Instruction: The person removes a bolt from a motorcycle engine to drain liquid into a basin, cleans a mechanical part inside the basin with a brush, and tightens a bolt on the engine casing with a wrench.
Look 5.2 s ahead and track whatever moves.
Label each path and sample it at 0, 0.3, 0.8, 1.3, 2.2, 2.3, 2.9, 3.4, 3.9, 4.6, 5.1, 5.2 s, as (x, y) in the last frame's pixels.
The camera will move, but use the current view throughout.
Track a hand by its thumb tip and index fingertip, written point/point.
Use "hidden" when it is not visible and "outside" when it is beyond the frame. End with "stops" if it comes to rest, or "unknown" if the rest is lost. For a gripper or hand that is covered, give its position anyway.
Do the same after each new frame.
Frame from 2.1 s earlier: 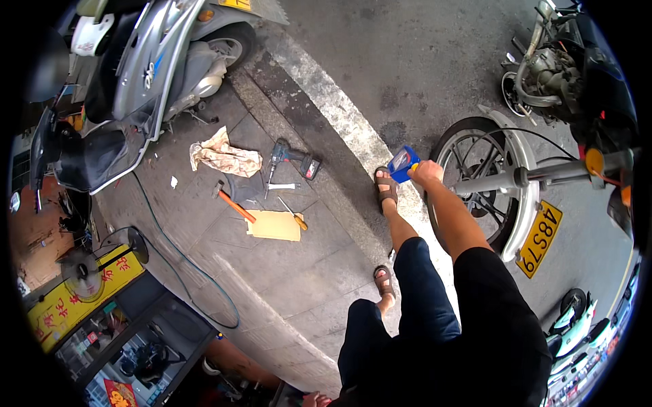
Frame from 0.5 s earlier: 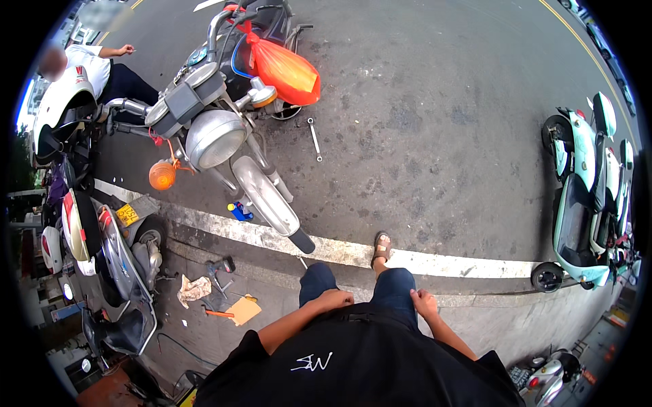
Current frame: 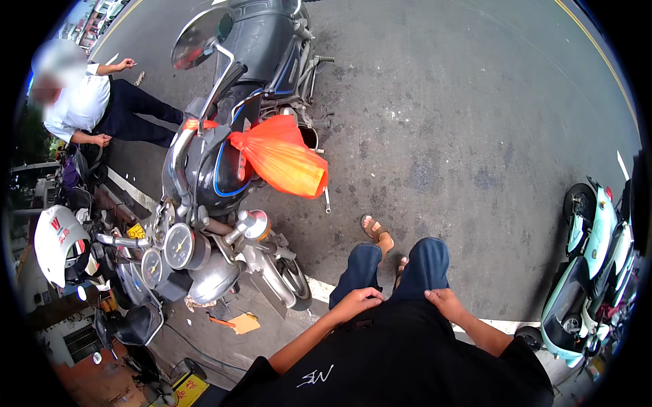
round metal basin: (307, 138) (307, 138) (307, 138) (297, 147) (328, 146) (335, 143) (366, 122) (363, 122) (359, 124) stops
small metal drain bolt: hidden hidden (310, 172) (310, 172) (310, 172) (310, 172) (310, 175) (325, 160) (325, 159) (304, 150) (290, 144) (289, 146)
left hand: (381, 301)/(383, 300) (387, 270)/(389, 271) (340, 203)/(338, 202) (364, 210)/(357, 208) (361, 201)/(355, 200) (357, 201)/(352, 201) (313, 178)/(304, 180) (326, 165)/(321, 164) (325, 163)/(320, 163) (333, 126)/(329, 125) stops
right hand: (427, 292)/(431, 304) (406, 234)/(414, 241) (328, 141)/(331, 143) (311, 146)/(313, 149) (345, 137)/(346, 139) (353, 133)/(354, 135) (384, 115)/(385, 118) (376, 109)/(374, 109) (325, 159)/(322, 162) (312, 140)/(310, 143) (287, 151)/(284, 152) (286, 153)/(283, 154)

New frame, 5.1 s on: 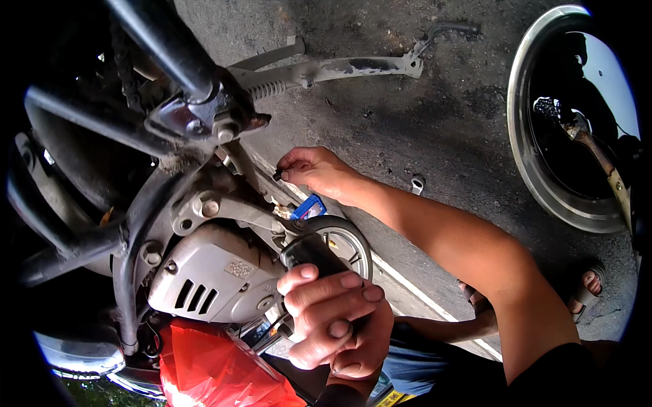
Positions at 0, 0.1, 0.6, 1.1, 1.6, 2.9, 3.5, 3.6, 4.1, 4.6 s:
small metal drain bolt: (277, 175) (277, 177) (269, 182) (264, 188) (269, 188) (268, 189) (269, 189) (270, 188) (269, 186) hidden
left hand: (339, 370)/(339, 327) (341, 373)/(342, 334) (342, 372)/(360, 332) (346, 355)/(350, 334) (348, 353)/(347, 328) (348, 362)/(352, 328) (344, 360)/(351, 330) (335, 361)/(349, 331) (341, 367)/(346, 330) (374, 332)/(367, 308)
right hand: (283, 177)/(281, 171) (282, 183)/(281, 176) (275, 199)/(272, 193) (275, 195)/(269, 189) (279, 198)/(268, 189) (271, 193)/(269, 192) (275, 199)/(270, 192) (276, 197)/(270, 190) (275, 196)/(268, 190) (270, 160)/(276, 186)

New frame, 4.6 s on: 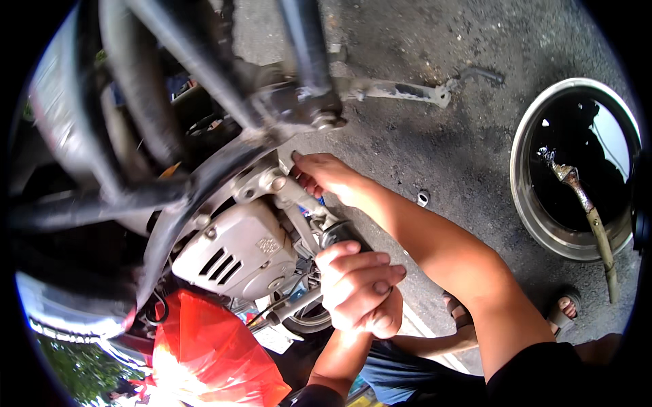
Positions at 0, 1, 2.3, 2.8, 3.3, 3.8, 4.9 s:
left hand: (385, 311)/(379, 291) (374, 338)/(371, 325) (368, 328)/(371, 316) (361, 329)/(363, 318) stops
right hand: (294, 154)/(295, 179) (321, 141)/(318, 146) (322, 145)/(323, 151) (318, 147)/(313, 152) (316, 144)/(317, 154) (319, 145)/(319, 155) (317, 142)/(314, 152)

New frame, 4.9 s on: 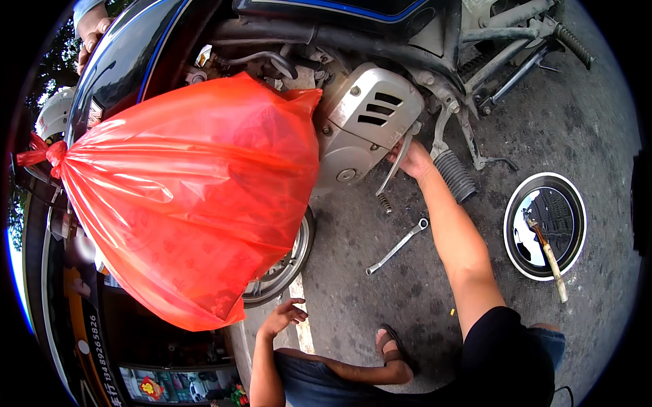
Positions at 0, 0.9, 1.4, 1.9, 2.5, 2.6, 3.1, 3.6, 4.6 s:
silver ring wrench: (397, 247) (397, 247) (397, 247) (397, 247) (398, 213) (389, 198) (368, 171) (367, 187) (362, 199)
left hand: (298, 313)/(304, 303) (296, 314)/(302, 304) (295, 314)/(301, 304) (294, 311)/(300, 298) (292, 313)/(295, 301) (291, 315)/(293, 303) (288, 318)/(290, 310) (291, 314)/(295, 303) (295, 324)/(297, 309)
right hand: (398, 131)/(393, 135) (399, 132)/(394, 135) (398, 129)/(392, 132) (400, 207)/(405, 211) (404, 166)/(405, 162) (401, 152)/(399, 149) (386, 132)/(383, 131) (382, 143)/(377, 139) (354, 181)/(359, 193)

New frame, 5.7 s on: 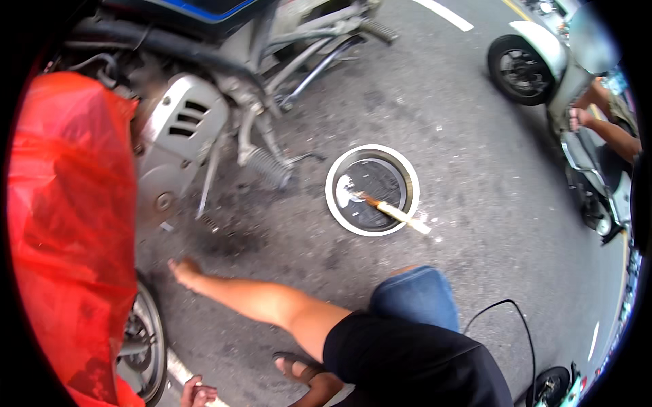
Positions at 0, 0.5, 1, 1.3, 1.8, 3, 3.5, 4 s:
round metal basin: (372, 190) (372, 190) (372, 190) (366, 190) (375, 211) hidden hidden hidden
silver ring wrench: (173, 256) (217, 277) (174, 259) (174, 259) (174, 259) hidden hidden hidden
left hand: (212, 383)/(209, 370) (224, 254)/(232, 244) (210, 269)/(213, 266) (288, 279)/(287, 268) (268, 339)/(268, 328) unknown
right hand: (168, 262)/(182, 261) (243, 283)/(247, 257) (435, 181)/(436, 185) (403, 195)/(400, 197) (407, 237)/(403, 238) unknown

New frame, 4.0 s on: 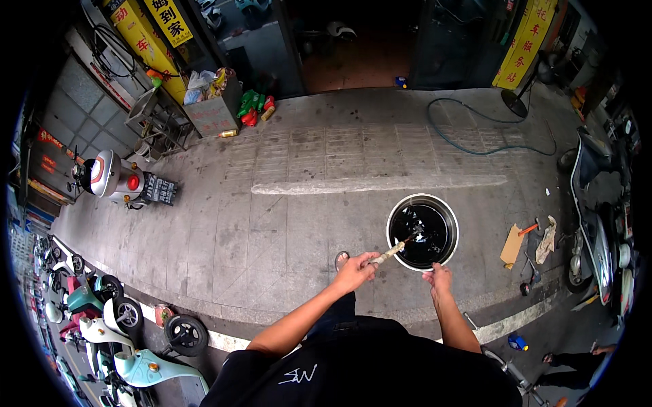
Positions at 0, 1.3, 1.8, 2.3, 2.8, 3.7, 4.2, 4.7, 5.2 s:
round metal basin: (423, 233) (336, 33) (317, 28) (299, 31) (288, 35) (293, 42) (300, 52) stops
wooden-handled brush: (394, 250) (344, 83) (329, 69) (317, 79) (314, 81) (324, 85) (334, 89) stops
left hand: (374, 269)/(377, 258) (326, 26)/(328, 27) (313, 24)/(313, 25) (300, 28)/(298, 29) (290, 30)/(289, 31) (293, 36)/(293, 37) (301, 45)/(301, 47) stops
right hand: (433, 267)/(431, 268) (349, 41)/(349, 43) (328, 31)/(328, 32) (310, 36)/(310, 38) (299, 37)/(299, 39) (304, 43)/(304, 44) (309, 50)/(310, 52) stops

